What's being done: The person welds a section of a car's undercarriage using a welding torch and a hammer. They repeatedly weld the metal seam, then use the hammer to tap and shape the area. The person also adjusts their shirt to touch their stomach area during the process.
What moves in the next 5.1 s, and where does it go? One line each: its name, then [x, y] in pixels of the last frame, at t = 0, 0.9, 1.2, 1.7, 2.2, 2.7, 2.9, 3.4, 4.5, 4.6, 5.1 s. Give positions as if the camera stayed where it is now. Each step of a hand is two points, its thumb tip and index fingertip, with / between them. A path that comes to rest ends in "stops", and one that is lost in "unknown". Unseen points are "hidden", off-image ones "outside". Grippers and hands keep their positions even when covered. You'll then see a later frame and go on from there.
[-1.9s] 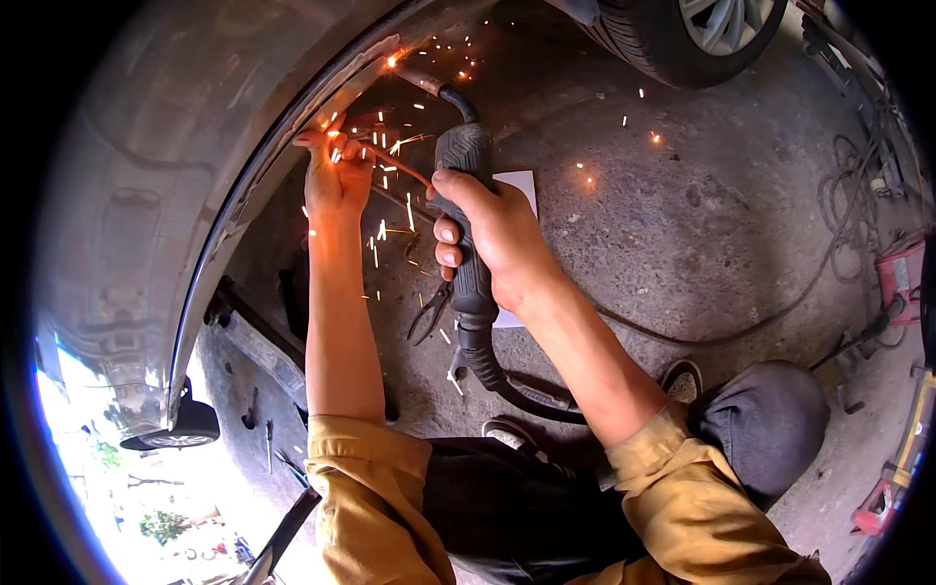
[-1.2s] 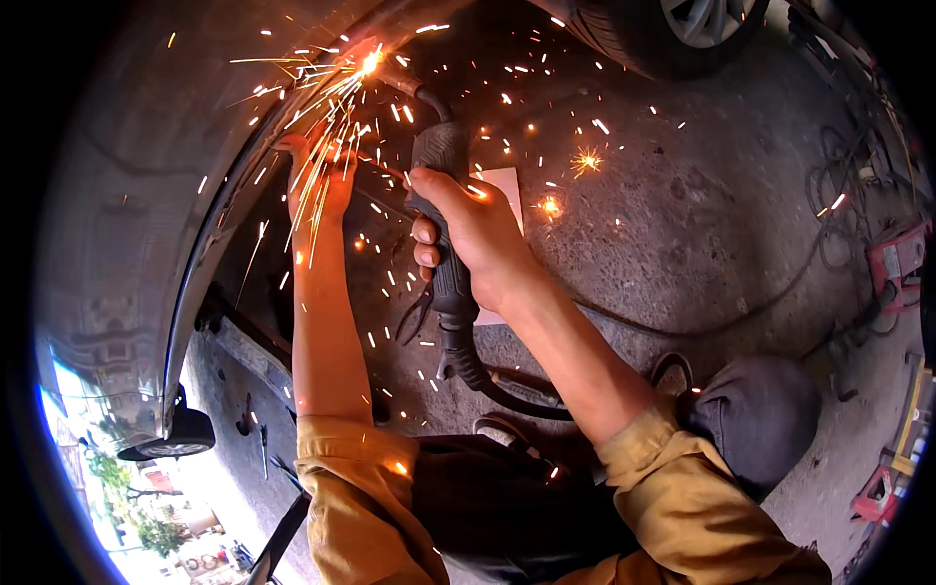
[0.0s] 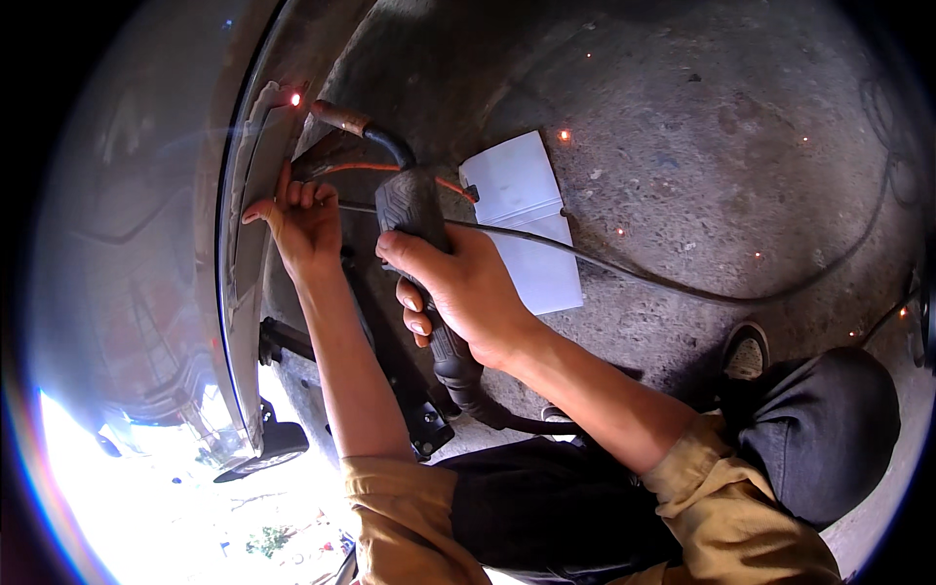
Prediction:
black welding torch with copper nozzle: [415, 231] [466, 226] [474, 214] [512, 163] [656, 159] [697, 176] [687, 185] [748, 172] [567, 322] stops
steel pick hammer with black and yellow grip: [569, 359] [569, 359] [569, 359] [569, 359] [569, 359] [569, 359] [569, 359] [569, 359] [485, 272] [534, 294] [284, 442]
left hand: [242, 210]/[289, 158] [279, 180]/[301, 189] [277, 187]/[306, 181] [265, 174]/[265, 187] [237, 238]/[264, 193] [238, 228]/[262, 200] [240, 224]/[255, 207] [227, 202]/[245, 184] [242, 224]/[274, 187] [243, 225]/[276, 189] [258, 201]/[280, 177]
right hand: [382, 245]/[394, 268] [466, 170]/[464, 188] [473, 173]/[476, 186] [531, 190]/[549, 186] [653, 187]/[673, 182] [686, 194]/[708, 187] [674, 201]/[697, 197] [733, 193]/[757, 191] [520, 293]/[530, 264] [558, 297]/[582, 281] [350, 445]/[350, 391]

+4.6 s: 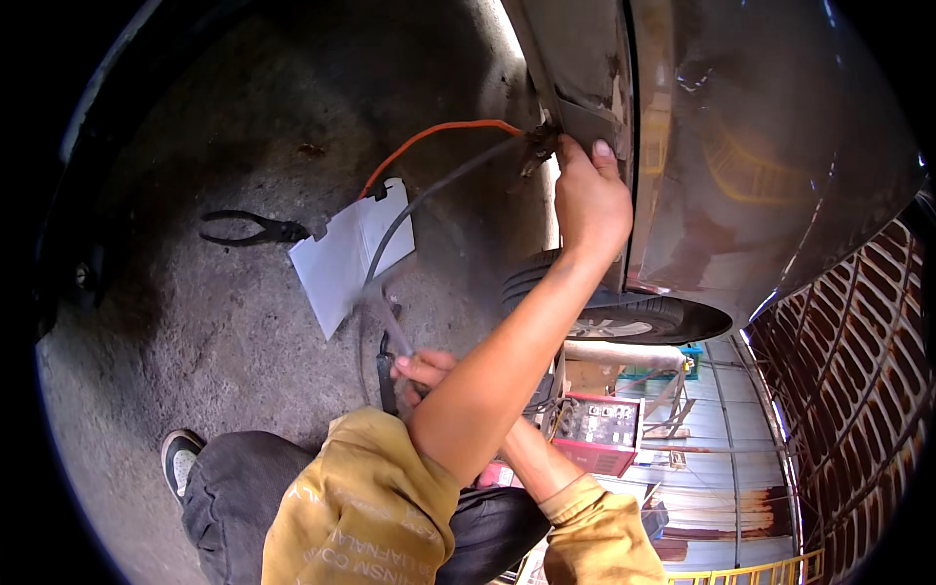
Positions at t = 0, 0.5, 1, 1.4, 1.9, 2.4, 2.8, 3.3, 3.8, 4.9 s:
steel pick hammer with black and yellow grip: [402, 347] [627, 404] [555, 217] [553, 233] [501, 202] [544, 208] [540, 221] [549, 216] [553, 310] [413, 171]
left hand: [603, 143]/[566, 134] [595, 172]/[566, 143] [605, 189]/[569, 149] [610, 186]/[571, 150] [614, 192]/[577, 145] [594, 191]/[585, 147] [590, 195]/[583, 152] [590, 200]/[586, 156] [564, 185]/[556, 133] [589, 164]/[572, 176]
right hand: [408, 363]/[405, 363] [592, 419]/[587, 395] [527, 242]/[524, 226] [531, 249]/[533, 226] [494, 224]/[497, 214] [529, 226]/[535, 197] [537, 241]/[543, 206] [535, 223]/[539, 198] [532, 310]/[496, 298] [409, 158]/[390, 172]

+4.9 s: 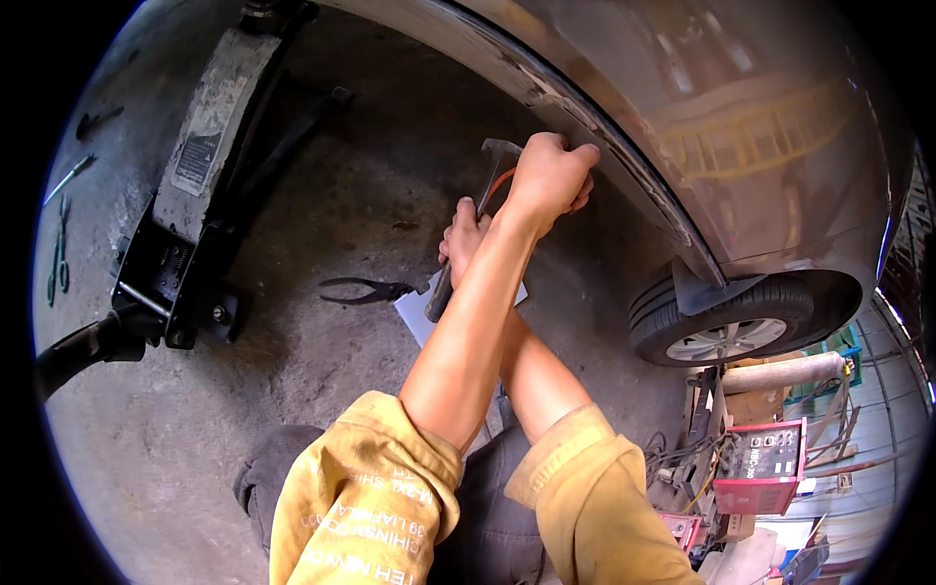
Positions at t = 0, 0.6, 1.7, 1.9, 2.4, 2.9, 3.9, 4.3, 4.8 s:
black welding torch with copper nozzle: [504, 409] [504, 409] [504, 409] [504, 409] [504, 409] [504, 409] [618, 338] [528, 339] [508, 279]
steel pick hammer with black and yellow grip: [474, 216] [466, 195] [454, 177] [457, 181] [429, 170] [404, 174] [438, 184] [477, 223] [454, 207]
left hand: [591, 149]/[582, 168] [615, 143]/[599, 157] [405, 261]/[398, 236] [427, 237]/[414, 229] [382, 217]/[376, 209] [382, 218]/[368, 213] [395, 232]/[394, 224] [460, 265]/[453, 264] [433, 253]/[428, 247]
right hand: [471, 208]/[458, 223] [458, 177]/[446, 202] [449, 158]/[424, 182] [454, 156]/[436, 183] [442, 133]/[418, 166] [529, 362]/[534, 361] [618, 352]/[606, 314] [503, 372]/[557, 278] [486, 294]/[539, 241]

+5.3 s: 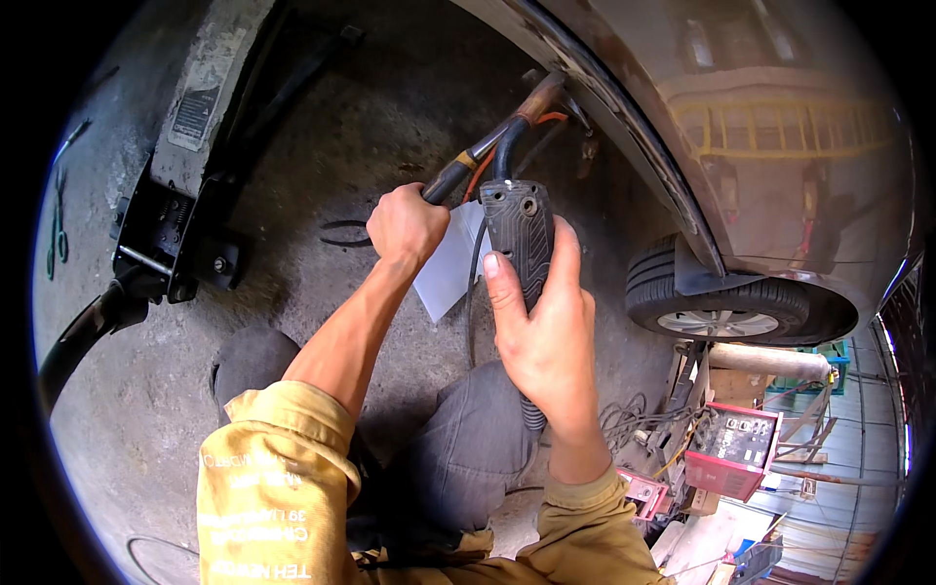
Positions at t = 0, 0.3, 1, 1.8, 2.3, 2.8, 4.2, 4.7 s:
black welding torch with copper nozzle: [518, 246] [517, 247] [509, 247] [498, 249] [490, 250] [517, 248] [511, 237] [512, 233]
steel pick hammer with black and yellow grip: [468, 159] [467, 159] [466, 158] [458, 159] [448, 167] [465, 157] [460, 156] [456, 158]
right hand: [493, 259]/[550, 219] [493, 262]/[539, 229] [485, 261]/[529, 232] [473, 268]/[521, 234] [465, 269]/[522, 234] [496, 261]/[537, 231] [487, 253]/[534, 224] [487, 251]/[535, 226]

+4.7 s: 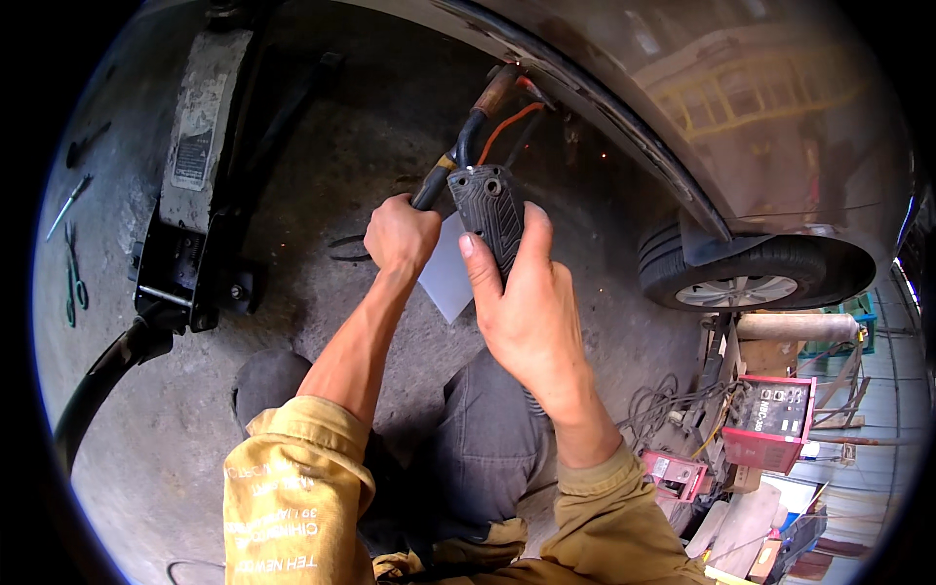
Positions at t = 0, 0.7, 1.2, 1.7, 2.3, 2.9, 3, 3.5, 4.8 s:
black welding torch with copper nozzle: [491, 224] [484, 224] [494, 214] [492, 217] [471, 219] [454, 251] [453, 252] [462, 273] hidden
steel pick hammer with black and yellow grip: [446, 162] [438, 173] [428, 176] [423, 179] [451, 164] [440, 179] [437, 179] [436, 163] hidden
left hand: [422, 215]/[419, 207] [429, 210]/[420, 211] [440, 203]/[417, 209] [423, 207]/[414, 208] [427, 212]/[420, 207] [437, 200]/[420, 202] [435, 199]/[417, 201] [429, 196]/[409, 192] outside
right hand: [473, 245]/[520, 215] [467, 241]/[509, 217] [456, 238]/[508, 215] [458, 241]/[517, 196] [449, 251]/[507, 204] [441, 285]/[499, 226] [440, 287]/[497, 228] [442, 307]/[491, 251] outside

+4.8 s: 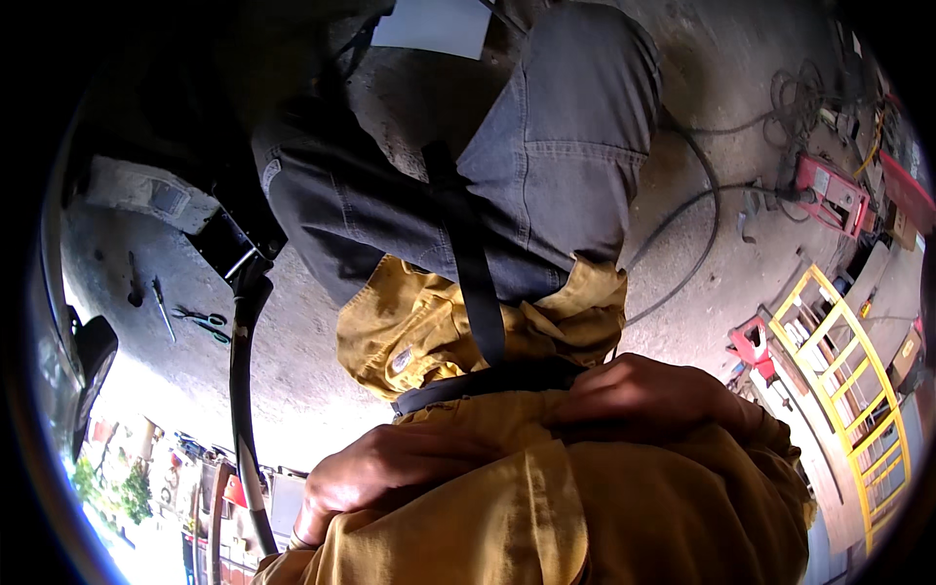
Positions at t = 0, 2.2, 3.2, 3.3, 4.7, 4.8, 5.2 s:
left hand: [462, 514]/[490, 480] [426, 462]/[410, 467] [409, 539]/[421, 529] [412, 536]/[421, 528] [396, 487]/[394, 458] [407, 441]/[391, 409] [420, 354]/[390, 312]
right hand: [581, 446]/[563, 426] [543, 572]/[483, 562] [549, 392]/[482, 387] [558, 397]/[494, 396] [680, 373]/[684, 356] [657, 357]/[666, 341] [623, 323]/[606, 274]

